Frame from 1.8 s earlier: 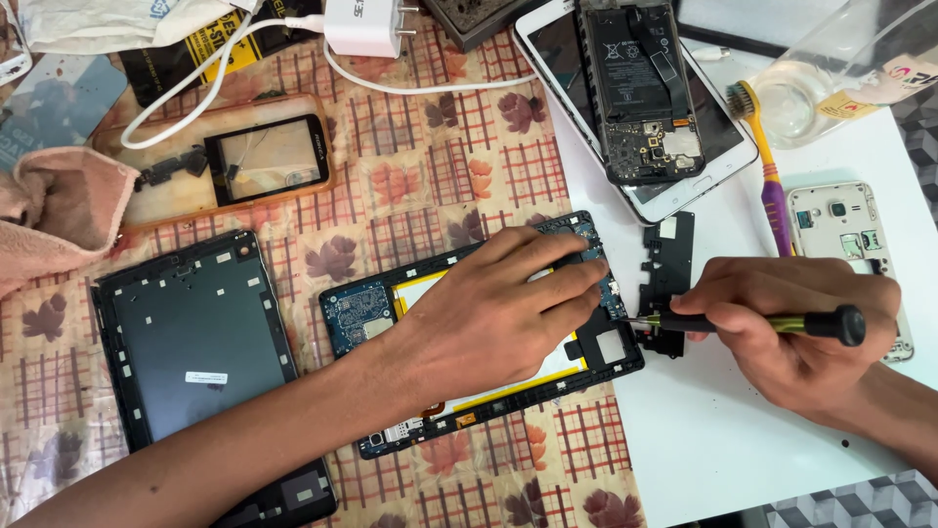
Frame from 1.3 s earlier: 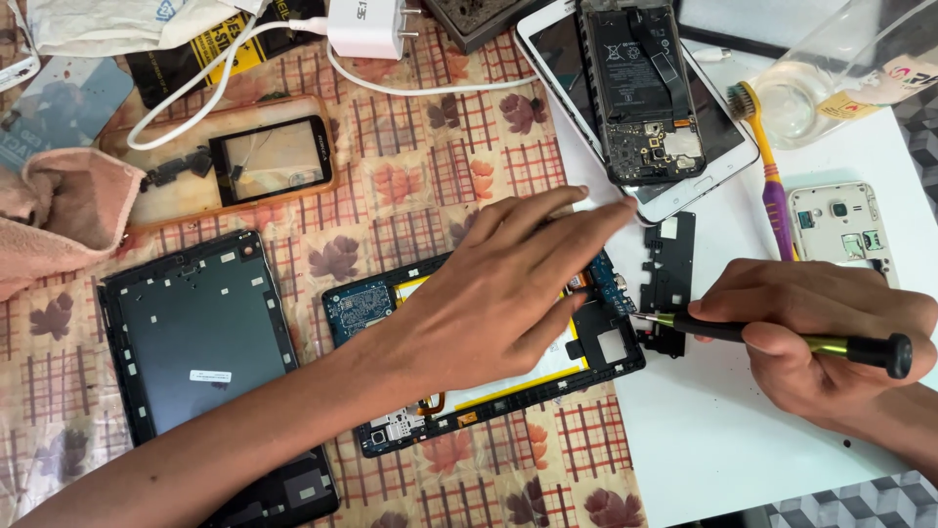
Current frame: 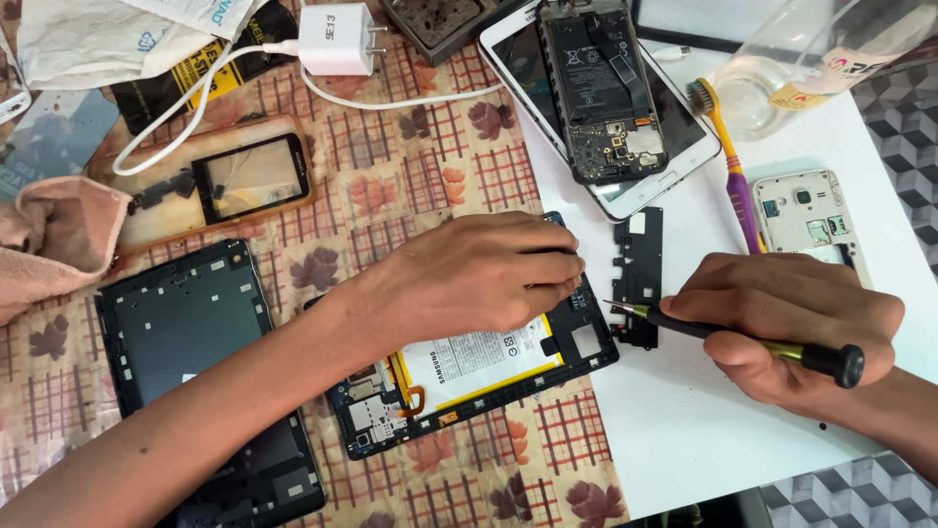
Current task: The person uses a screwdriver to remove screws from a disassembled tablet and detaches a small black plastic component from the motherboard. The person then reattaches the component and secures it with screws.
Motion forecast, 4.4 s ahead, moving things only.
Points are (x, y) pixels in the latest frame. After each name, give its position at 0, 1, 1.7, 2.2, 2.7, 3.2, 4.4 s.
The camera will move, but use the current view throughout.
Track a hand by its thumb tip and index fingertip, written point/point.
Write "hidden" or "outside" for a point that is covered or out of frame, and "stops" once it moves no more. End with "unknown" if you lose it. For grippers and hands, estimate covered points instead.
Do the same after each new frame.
black and green screwdriver: (737, 337) (720, 343) (707, 340) (707, 347) (706, 347) (712, 342) (706, 321)
left hand: (546, 285)/(560, 288) (550, 293)/(580, 295) (521, 260)/(573, 275) (523, 265)/(574, 286) (533, 286)/(571, 300) (547, 325)/(553, 321) (528, 258)/(579, 250)
right hand: (696, 339)/(681, 297) (661, 342)/(669, 304) (649, 339)/(653, 307) (652, 340)/(657, 309) (650, 338)/(656, 311) (663, 328)/(659, 310) (660, 295)/(644, 291)

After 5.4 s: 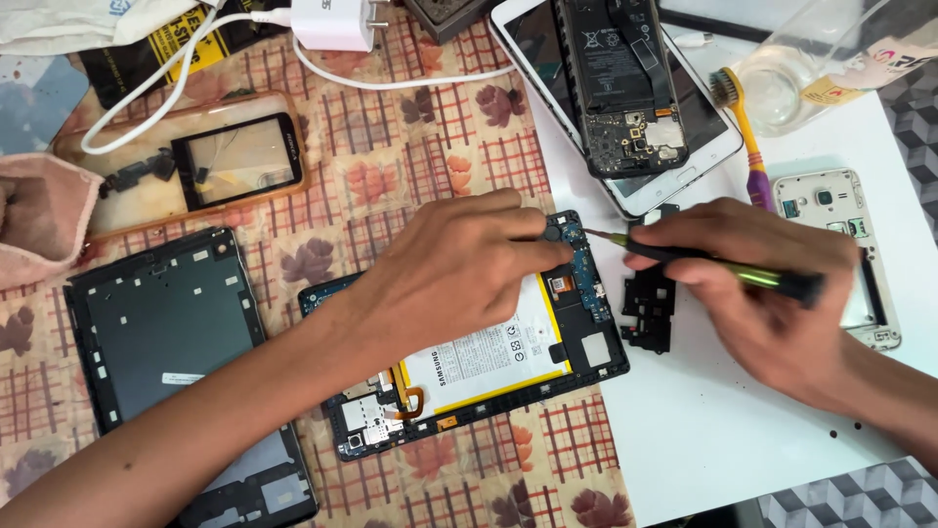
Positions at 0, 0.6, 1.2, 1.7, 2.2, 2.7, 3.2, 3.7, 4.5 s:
black and green screwdriver: (706, 263) (700, 252) (690, 253) (690, 259) (740, 301) (734, 292) (726, 329) (735, 304) (720, 312)
left hand: (506, 250)/(560, 253) (500, 258)/(558, 250) (500, 260)/(555, 252) (551, 333)/(576, 316) (550, 305)/(581, 306) (556, 319)/(579, 312) (548, 305)/(582, 310) (534, 286)/(576, 303) (542, 291)/(589, 290)
right hand: (683, 270)/(655, 237) (676, 232)/(651, 231) (655, 223)/(631, 232) (663, 235)/(636, 236) (722, 255)/(701, 288) (707, 246)/(685, 287) (673, 274)/(665, 298) (710, 266)/(684, 295) (684, 268)/(665, 295)

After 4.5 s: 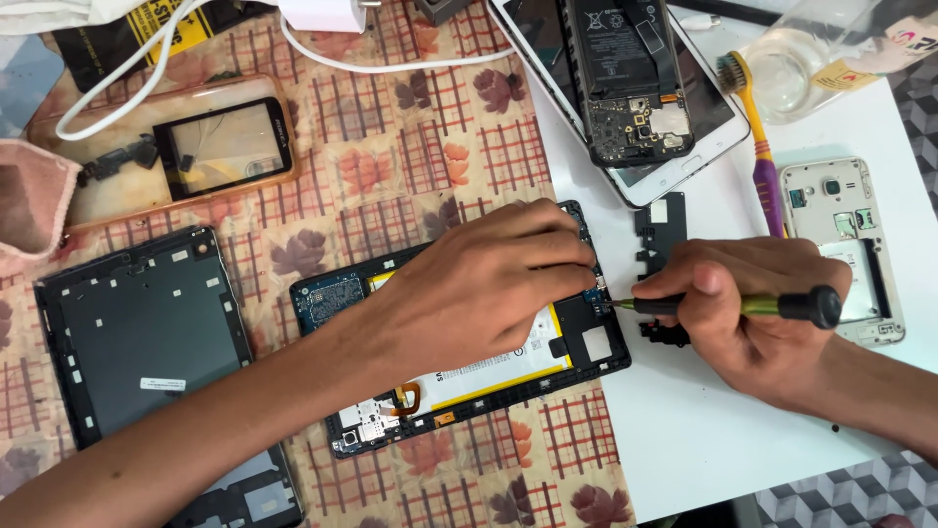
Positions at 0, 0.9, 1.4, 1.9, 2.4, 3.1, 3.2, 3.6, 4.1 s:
black and green screwdriver: (727, 305) (713, 261) (730, 319) (729, 255) (901, 238) (745, 364) (685, 434) (652, 463) (755, 454)
black plastic cover strip: (661, 263) (669, 280) (682, 301) (675, 345) (692, 283) (647, 239) (623, 275) (616, 287) (642, 279)
left hand: (542, 283)/(591, 282) (583, 366)/(573, 206) (548, 439)/(548, 239) (542, 422)/(538, 265) (539, 421)/(530, 264) (536, 421)/(530, 264) (540, 422)/(533, 263) (546, 432)/(583, 328) (546, 421)/(548, 319)
right hand: (690, 259)/(669, 288) (676, 343)/(696, 236) (718, 383)/(698, 252) (697, 303)/(687, 280) (771, 279)/(777, 264) (695, 344)/(715, 338) (644, 348)/(680, 347) (661, 381)/(632, 356) (700, 372)/(697, 337)

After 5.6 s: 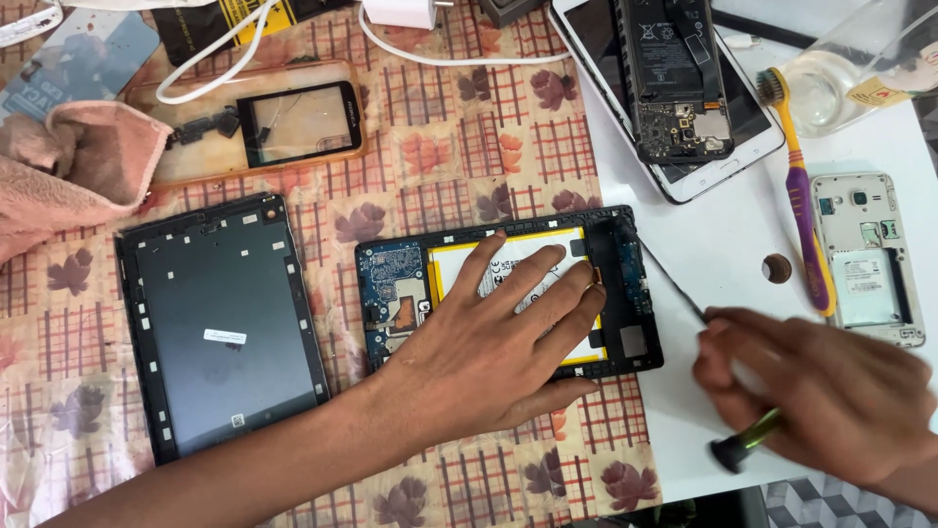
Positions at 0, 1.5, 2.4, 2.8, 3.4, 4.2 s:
black and green screwdriver: (753, 434) (682, 454) (651, 430) (687, 398) (741, 289) (753, 319)
opened tablet with exposed battery: (507, 307) (504, 307) (498, 301) (502, 303) (505, 304) (490, 268)
black plastic cover strip: (674, 286) (637, 283) (621, 276) (625, 283) (633, 281) (636, 265)
left hand: (584, 392)/(584, 297) (585, 393)/(582, 299) (581, 394)/(582, 301) (580, 390)/(590, 296) (586, 393)/(597, 299) (525, 269)/(542, 201)
right hand: (708, 338)/(733, 328) (685, 351)/(667, 335) (631, 376)/(631, 336) (647, 359)/(655, 320) (659, 325)/(664, 252) (681, 304)/(686, 264)

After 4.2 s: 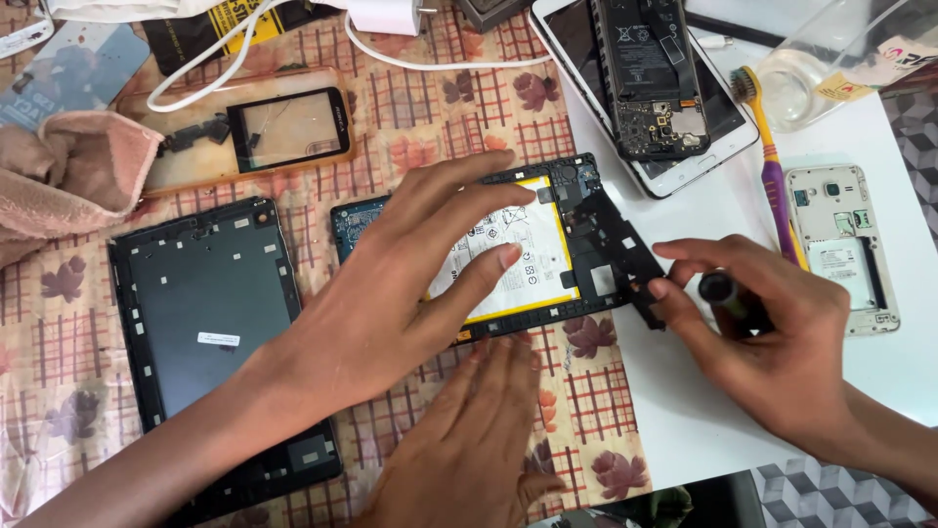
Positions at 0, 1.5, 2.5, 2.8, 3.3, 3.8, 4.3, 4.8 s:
black and green screwdriver: (733, 305) (645, 212) (581, 244) (575, 255) (591, 289) (603, 298) stops
opened tablet with exposed battery: (476, 260) (420, 241) (406, 236) stops
black plastic cover strip: (620, 257) (561, 208) (525, 212) stops
left hand: (510, 260)/(524, 194) (466, 300)/(451, 170) (481, 297)/(466, 164) (494, 281)/(498, 178) (494, 281)/(519, 213) (492, 281)/(506, 234) (494, 293)/(512, 249) (500, 292)/(522, 231)
right hand: (665, 293)/(668, 254) (621, 279)/(579, 188) (562, 286)/(546, 228) (555, 288)/(545, 232) (553, 297)/(539, 239) (566, 292)/(546, 250) (618, 269)/(543, 255) (633, 271)/(547, 257)

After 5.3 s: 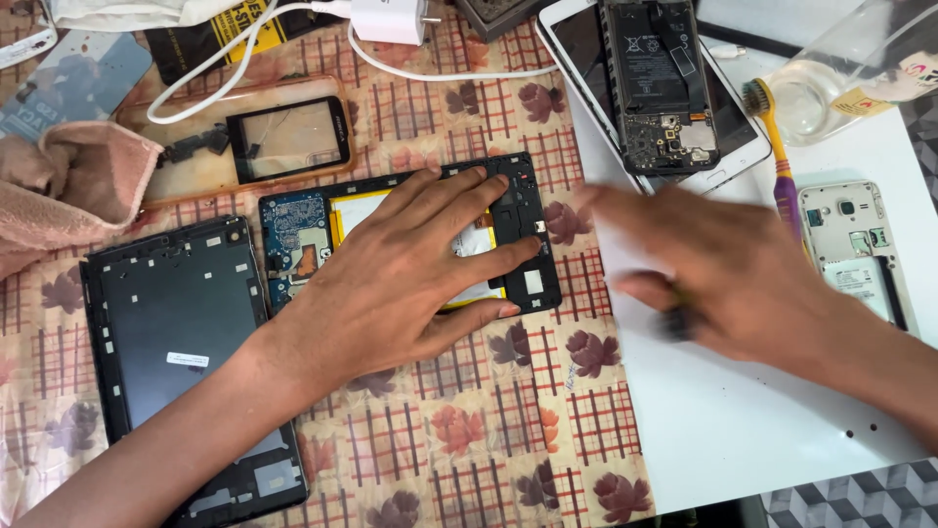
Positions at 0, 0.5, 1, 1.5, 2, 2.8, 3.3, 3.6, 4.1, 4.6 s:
black and green screwdriver: (676, 312) (726, 194) (699, 173) (668, 186) (660, 191) (666, 203) (688, 238) (730, 215) hidden hidden
opened tablet with exposed battery: (409, 254) (409, 252) (424, 267) (457, 323) (465, 328) stops
black plastic cover strip: (523, 230) (522, 231) (538, 242) (575, 305) (580, 310) (575, 308) (617, 341) (618, 344) (618, 344) (619, 332)
black tablet back cover: (191, 365) (191, 365) (191, 365) (191, 365) (191, 365) (198, 377) (193, 380) (194, 367) (180, 359) (366, 284)
left hand: (506, 318)/(529, 247) (494, 341)/(526, 258) (521, 352)/(541, 262) (561, 418)/(563, 290) (560, 405)/(571, 280) (273, 367)/(99, 282) (279, 392)/(116, 263) (278, 369)/(109, 249) (238, 403)/(133, 227) (373, 379)/(396, 152)
right hand: (619, 276)/(598, 207) (681, 204)/(707, 154) (678, 192)/(745, 98) (661, 208)/(707, 115) (657, 212)/(695, 116) (658, 227)/(700, 136) (681, 261)/(699, 170) (708, 226)/(697, 146) (624, 442)/(629, 231) (609, 414)/(613, 233)

